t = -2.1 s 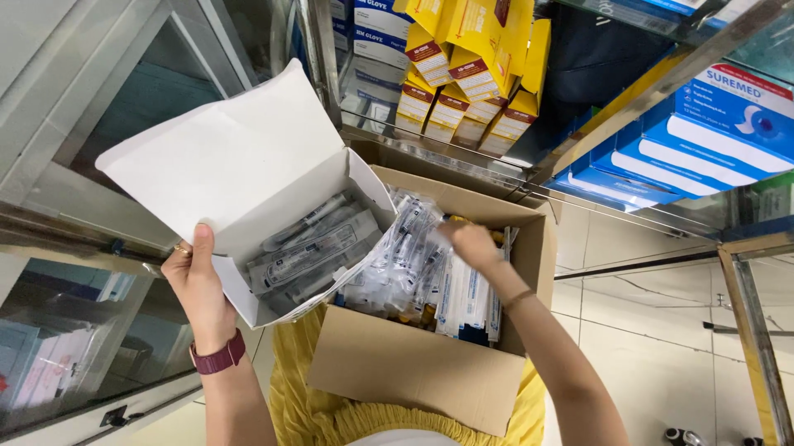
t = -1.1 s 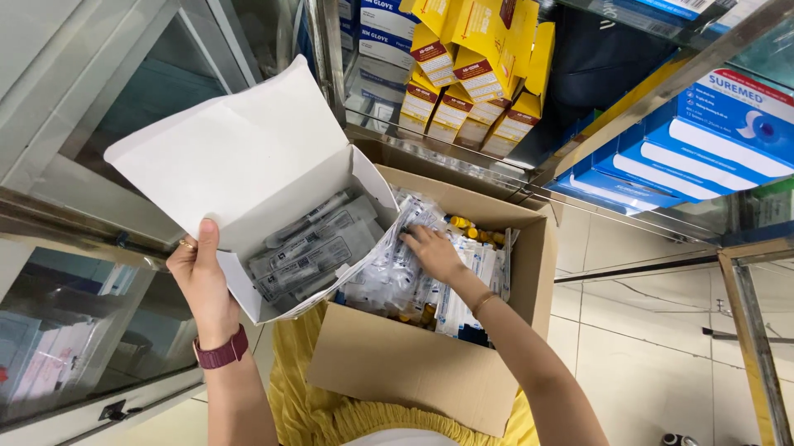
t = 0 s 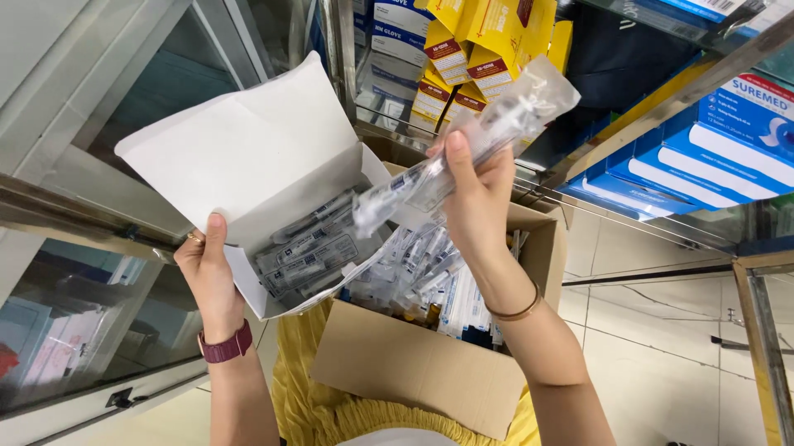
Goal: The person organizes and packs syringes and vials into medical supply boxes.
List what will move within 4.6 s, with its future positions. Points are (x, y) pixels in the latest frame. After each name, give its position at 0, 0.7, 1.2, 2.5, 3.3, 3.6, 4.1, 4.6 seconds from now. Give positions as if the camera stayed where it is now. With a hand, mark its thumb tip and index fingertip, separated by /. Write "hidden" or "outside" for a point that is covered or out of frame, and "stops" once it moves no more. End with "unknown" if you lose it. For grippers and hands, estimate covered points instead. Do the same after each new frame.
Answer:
wrapped syringe: (465, 149) (338, 200) (337, 213) (315, 232) hidden hidden hidden hidden
wrapped syringe: hidden hidden hidden (429, 265) (349, 232) (304, 227) (304, 238) (311, 236)
right hand: (460, 140)/(462, 131) (361, 191)/(360, 167) (351, 200)/(346, 196) (453, 253)/(438, 246) (370, 232)/(358, 218) (316, 234)/(298, 218) (320, 259)/(287, 215) (457, 261)/(435, 259)

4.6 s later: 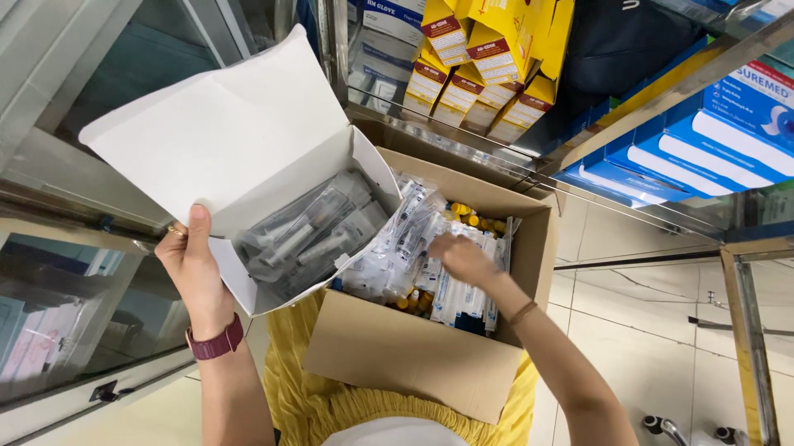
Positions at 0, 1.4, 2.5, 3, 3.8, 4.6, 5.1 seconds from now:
bunch of wrapped syringes: hidden (403, 236) (325, 269) (286, 211) (311, 211) (308, 215) hidden
wrapped syringe: hidden hidden hidden hidden (401, 236) (465, 172) (294, 236)
right hand: (452, 250)/(430, 248) (424, 231)/(407, 196) (350, 242)/(309, 222) (296, 237)/(262, 184) (425, 233)/(411, 211) (495, 185)/(479, 157) (323, 246)/(319, 212)

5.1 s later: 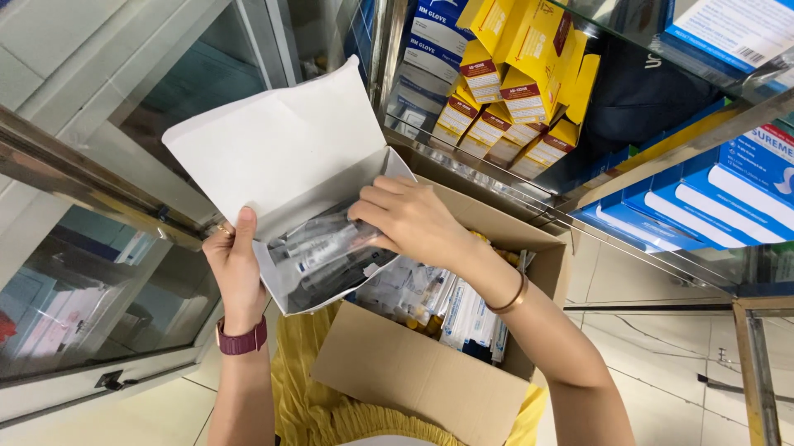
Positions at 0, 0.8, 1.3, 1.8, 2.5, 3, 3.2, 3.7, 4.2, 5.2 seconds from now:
bunch of wrapped syringes: hidden (439, 277) (445, 287) (489, 252) (360, 221) (328, 240) (329, 238) (325, 240) hidden hidden
wrapped syringe: hidden hidden hidden hidden hidden hidden hidden (423, 258) (337, 259) (335, 267)
right hand: (358, 251)/(358, 219) (450, 273)/(438, 248) (458, 275)/(451, 268) (492, 249)/(475, 230) (405, 180)/(416, 139) (436, 255)/(422, 229) (424, 256)/(413, 227) (464, 231)/(453, 224) (367, 275)/(360, 209) (456, 254)/(459, 244)

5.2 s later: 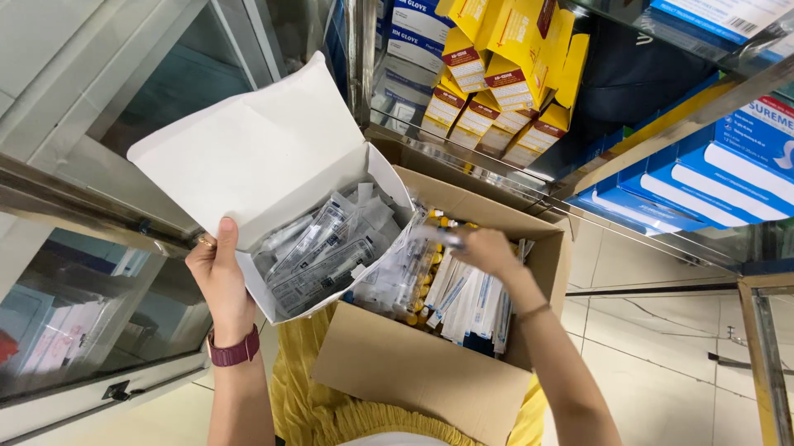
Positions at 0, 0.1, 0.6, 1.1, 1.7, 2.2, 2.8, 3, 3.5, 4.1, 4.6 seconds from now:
white cardboard box with open lid: (288, 199) (285, 200) (295, 204) (293, 205) (292, 201) (291, 202) (263, 221) (267, 219) (272, 221) stops
wrapped syringe: (437, 237) (458, 206) (314, 273) (311, 226) (323, 218) (324, 218) (302, 237) (303, 235) hidden hidden hidden
bunch of wrapped syringes: hidden hidden hidden hidden hidden hidden (437, 215) (505, 173) (446, 234) (321, 261) (315, 289)
left hand: (225, 223)/(226, 265) (223, 223)/(226, 264) (235, 224)/(241, 260) (231, 225)/(242, 255) (228, 225)/(234, 261) (223, 231)/(233, 267) (188, 242)/(201, 264) (192, 242)/(204, 274) (197, 242)/(213, 276) (201, 241)/(214, 277) (203, 241)/(222, 267)
right hand: (452, 252)/(455, 241) (466, 242)/(475, 225) (360, 263)/(350, 232) (310, 279)/(293, 187) (446, 244)/(442, 228) (411, 246)/(403, 231) (448, 217)/(447, 202) (493, 162)/(485, 156) (437, 226)/(430, 185) (307, 306)/(305, 247) (348, 268)/(327, 275)

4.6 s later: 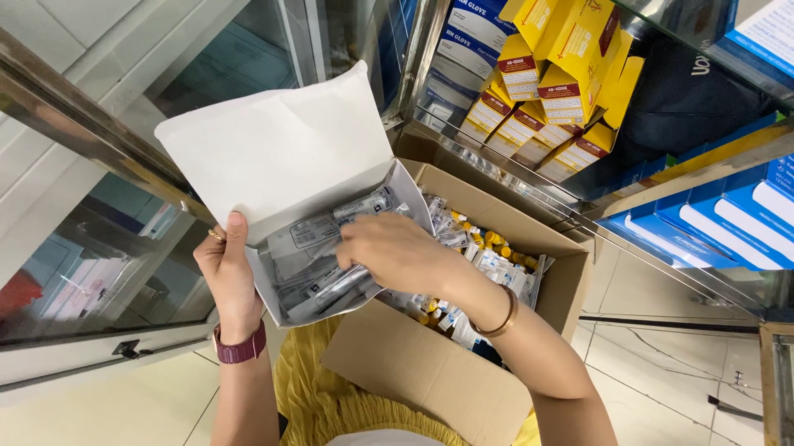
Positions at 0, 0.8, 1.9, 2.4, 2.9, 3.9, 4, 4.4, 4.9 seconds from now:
bunch of wrapped syringes: (337, 279) (351, 260) hidden hidden hidden hidden hidden hidden hidden
bunch of wrapped syringes: hidden (423, 256) (502, 230) (409, 243) (339, 251) hidden hidden hidden hidden
bunch of wrapped syringes: hidden hidden hidden hidden (428, 255) (571, 181) (577, 169) (409, 213) (386, 239)
left hand: (234, 216)/(249, 244) (230, 218)/(234, 257) (231, 216)/(240, 252) (230, 213)/(239, 249) (226, 213)/(237, 247) (227, 219)/(239, 249) (229, 220)/(238, 256) stops
right hand: (372, 263)/(351, 266) (439, 253)/(421, 231) (537, 192)/(515, 183) (469, 187)/(450, 193) (471, 200)/(483, 171) (515, 204)/(518, 188) (519, 199)/(524, 178) (390, 223)/(363, 209) (426, 250)/(416, 220)

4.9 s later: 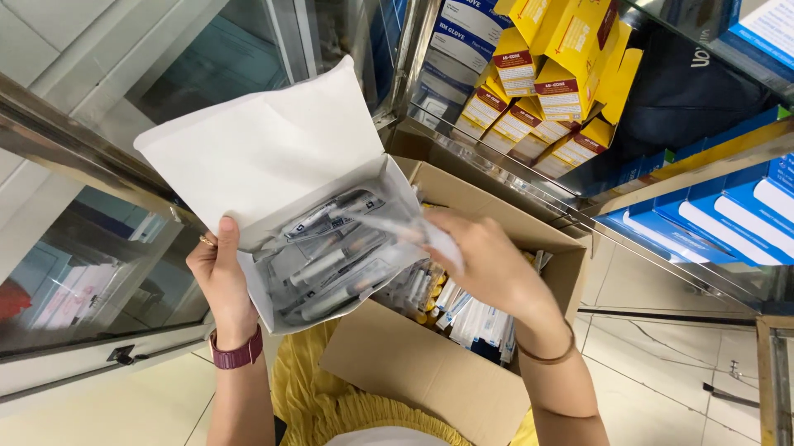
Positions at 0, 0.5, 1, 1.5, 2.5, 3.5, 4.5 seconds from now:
bunch of wrapped syringes: (385, 242) (412, 186) (323, 256) (324, 253) (326, 245) (332, 234) (331, 233)
right hand: (426, 253)/(415, 222) (416, 201)/(407, 189) (350, 264)/(329, 214) (378, 258)/(369, 245) (435, 256)/(425, 239) (475, 200)/(480, 216) (490, 204)/(489, 199)

